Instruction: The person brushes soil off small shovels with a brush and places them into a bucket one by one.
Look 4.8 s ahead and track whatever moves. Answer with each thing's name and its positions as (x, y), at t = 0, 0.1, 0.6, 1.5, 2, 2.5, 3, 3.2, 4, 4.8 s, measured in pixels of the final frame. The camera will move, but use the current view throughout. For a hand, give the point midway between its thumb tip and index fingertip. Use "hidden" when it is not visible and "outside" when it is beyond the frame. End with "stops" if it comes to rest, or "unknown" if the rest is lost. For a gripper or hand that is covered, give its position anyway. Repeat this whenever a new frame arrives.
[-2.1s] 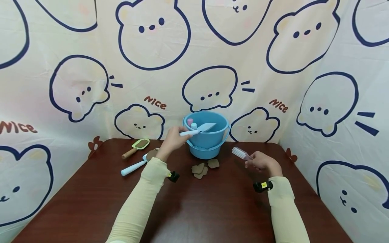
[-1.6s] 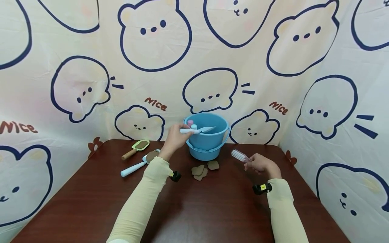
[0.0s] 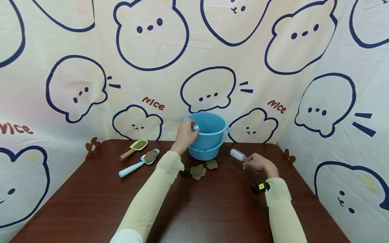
light blue pointed trowel: (141, 163) (141, 163) (141, 163) (146, 160) (142, 163) (141, 161) (164, 164) (172, 165) (186, 168) (185, 168)
pink brush with white bristles: (243, 157) (243, 157) (243, 157) (241, 156) (239, 157) (234, 158) (226, 157) (222, 157) (201, 163) (198, 164)
left hand: (194, 126) (194, 126) (189, 129) (143, 158) (132, 168) (132, 163) (153, 167) (161, 168) (178, 171) (178, 168)
right hand: (240, 167) (240, 166) (240, 164) (241, 162) (238, 164) (233, 164) (229, 164) (226, 164) (202, 169) (199, 172)

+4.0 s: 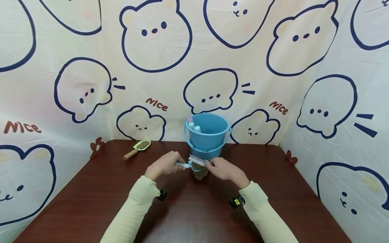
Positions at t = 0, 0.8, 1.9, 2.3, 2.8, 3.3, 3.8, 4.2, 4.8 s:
light blue pointed trowel: (189, 165) (188, 165) (182, 166) (182, 165) (183, 163) (181, 164) (179, 163) (179, 162) (186, 161)
pink brush with white bristles: (203, 163) (201, 164) (213, 164) (206, 162) (197, 166) (204, 165) (209, 165) (208, 163) (198, 160)
left hand: (181, 170) (181, 168) (173, 169) (173, 168) (174, 166) (173, 167) (169, 166) (169, 166) (179, 164)
right hand: (204, 169) (201, 171) (212, 169) (205, 169) (196, 173) (203, 172) (208, 172) (206, 169) (197, 168)

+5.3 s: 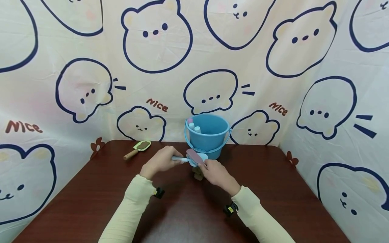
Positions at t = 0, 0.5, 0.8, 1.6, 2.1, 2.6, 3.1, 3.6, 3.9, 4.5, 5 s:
light blue pointed trowel: (187, 160) (186, 159) (184, 157) (181, 154) (185, 155) (188, 156) (187, 156) (186, 156) (186, 155) (183, 154) (182, 154)
pink brush with white bristles: (199, 160) (206, 159) (208, 157) (209, 158) (203, 163) (195, 169) (196, 168) (197, 168) (199, 168) (206, 161) (208, 158)
left hand: (180, 162) (176, 161) (174, 160) (171, 158) (174, 158) (177, 159) (177, 159) (175, 160) (175, 159) (171, 158) (169, 157)
right hand: (197, 169) (204, 167) (207, 166) (210, 165) (203, 170) (194, 173) (195, 172) (196, 171) (197, 170) (203, 165) (205, 163)

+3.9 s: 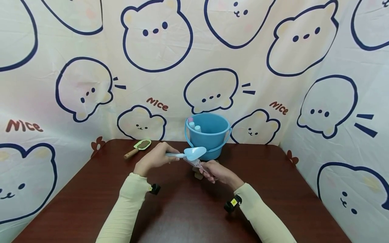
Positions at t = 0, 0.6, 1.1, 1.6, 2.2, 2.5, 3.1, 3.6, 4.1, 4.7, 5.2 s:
pink brush with white bristles: (199, 167) (206, 160) (208, 158) (202, 165) (194, 168) (195, 168) (200, 165) (206, 160) (207, 157) (196, 168) (194, 169)
right hand: (197, 169) (203, 164) (205, 162) (198, 168) (192, 172) (193, 171) (196, 168) (202, 164) (205, 161) (194, 171) (192, 172)

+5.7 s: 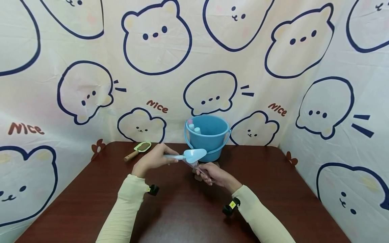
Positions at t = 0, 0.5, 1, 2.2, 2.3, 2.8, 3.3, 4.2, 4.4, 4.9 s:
light blue pointed trowel: (186, 157) (185, 156) (183, 156) (186, 155) (186, 156) (185, 156) (184, 156) (180, 155) (179, 155) (176, 154)
pink brush with white bristles: (197, 169) (201, 166) (205, 162) (196, 169) (195, 169) (198, 168) (200, 167) (207, 161) (208, 159) (214, 152)
left hand: (175, 160) (173, 160) (171, 159) (174, 158) (175, 159) (174, 159) (172, 159) (168, 159) (167, 158) (164, 157)
right hand: (194, 171) (198, 168) (201, 165) (194, 171) (193, 172) (195, 171) (196, 170) (203, 165) (205, 164) (213, 158)

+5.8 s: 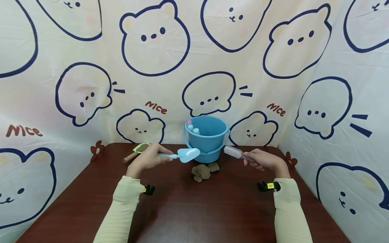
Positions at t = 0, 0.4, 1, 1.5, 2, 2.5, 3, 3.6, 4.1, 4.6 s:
light blue pointed trowel: (180, 156) (186, 151) (193, 139) (200, 133) (202, 130) (201, 129) (202, 132) (198, 131) stops
pink brush with white bristles: (241, 155) (248, 158) (249, 159) (249, 159) (248, 160) (247, 161) stops
left hand: (169, 159) (174, 153) (182, 143) (190, 136) (192, 133) (194, 130) (196, 130) stops
right hand: (241, 159) (248, 163) (249, 164) (249, 164) (248, 164) (247, 165) stops

